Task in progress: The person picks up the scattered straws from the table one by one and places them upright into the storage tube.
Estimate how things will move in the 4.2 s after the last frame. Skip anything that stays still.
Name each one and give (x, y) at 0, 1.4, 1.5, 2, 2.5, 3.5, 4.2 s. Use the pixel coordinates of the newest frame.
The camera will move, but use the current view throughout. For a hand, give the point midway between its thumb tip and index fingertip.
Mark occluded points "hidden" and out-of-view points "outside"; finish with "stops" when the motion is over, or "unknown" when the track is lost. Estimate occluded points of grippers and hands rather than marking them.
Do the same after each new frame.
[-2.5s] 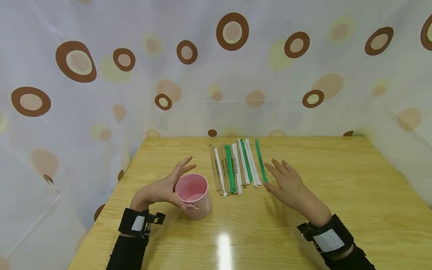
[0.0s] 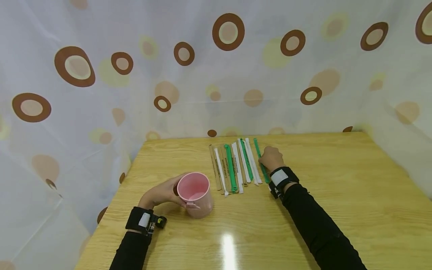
green wrapped straw: (261, 160) (249, 141) (244, 143) (213, 150) (189, 162) (181, 180) (181, 180)
right hand: (265, 160) (252, 145) (249, 146) (222, 158) (201, 170) (198, 171) (223, 149)

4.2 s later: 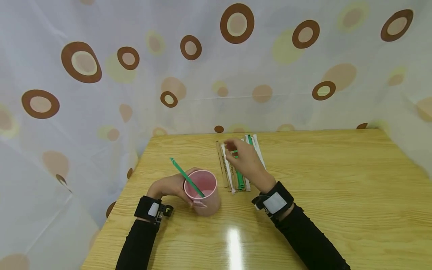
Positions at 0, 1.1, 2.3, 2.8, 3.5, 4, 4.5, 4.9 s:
white wrapped straw: (261, 155) (261, 157) (254, 146) (250, 132) (238, 135) (197, 152) (193, 163) (186, 177)
right hand: (230, 146) (266, 159) (257, 149) (254, 143) (243, 148) (207, 166) (204, 173) (204, 173)

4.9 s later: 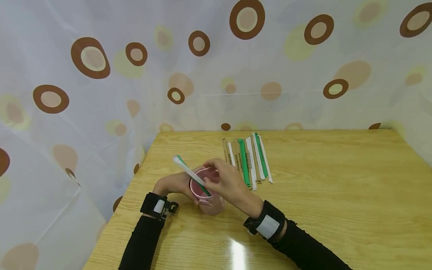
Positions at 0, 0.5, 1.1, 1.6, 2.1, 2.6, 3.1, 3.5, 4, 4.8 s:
white wrapped straw: (266, 159) (266, 159) (266, 159) (266, 159) (266, 160) (267, 160) (266, 151) (260, 145) (261, 136) (252, 141)
right hand: (211, 171) (216, 164) (241, 153) (265, 152) (271, 163) (269, 165) (270, 160) (263, 152) (263, 145) (256, 147)

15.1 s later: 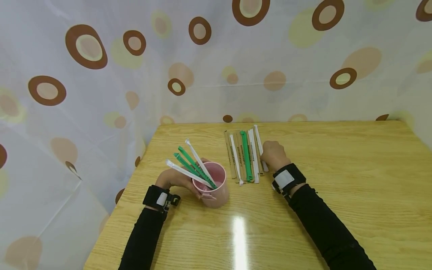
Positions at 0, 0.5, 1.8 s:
white wrapped straw: (261, 148) (263, 146) (257, 110)
right hand: (269, 157) (269, 157) (263, 137)

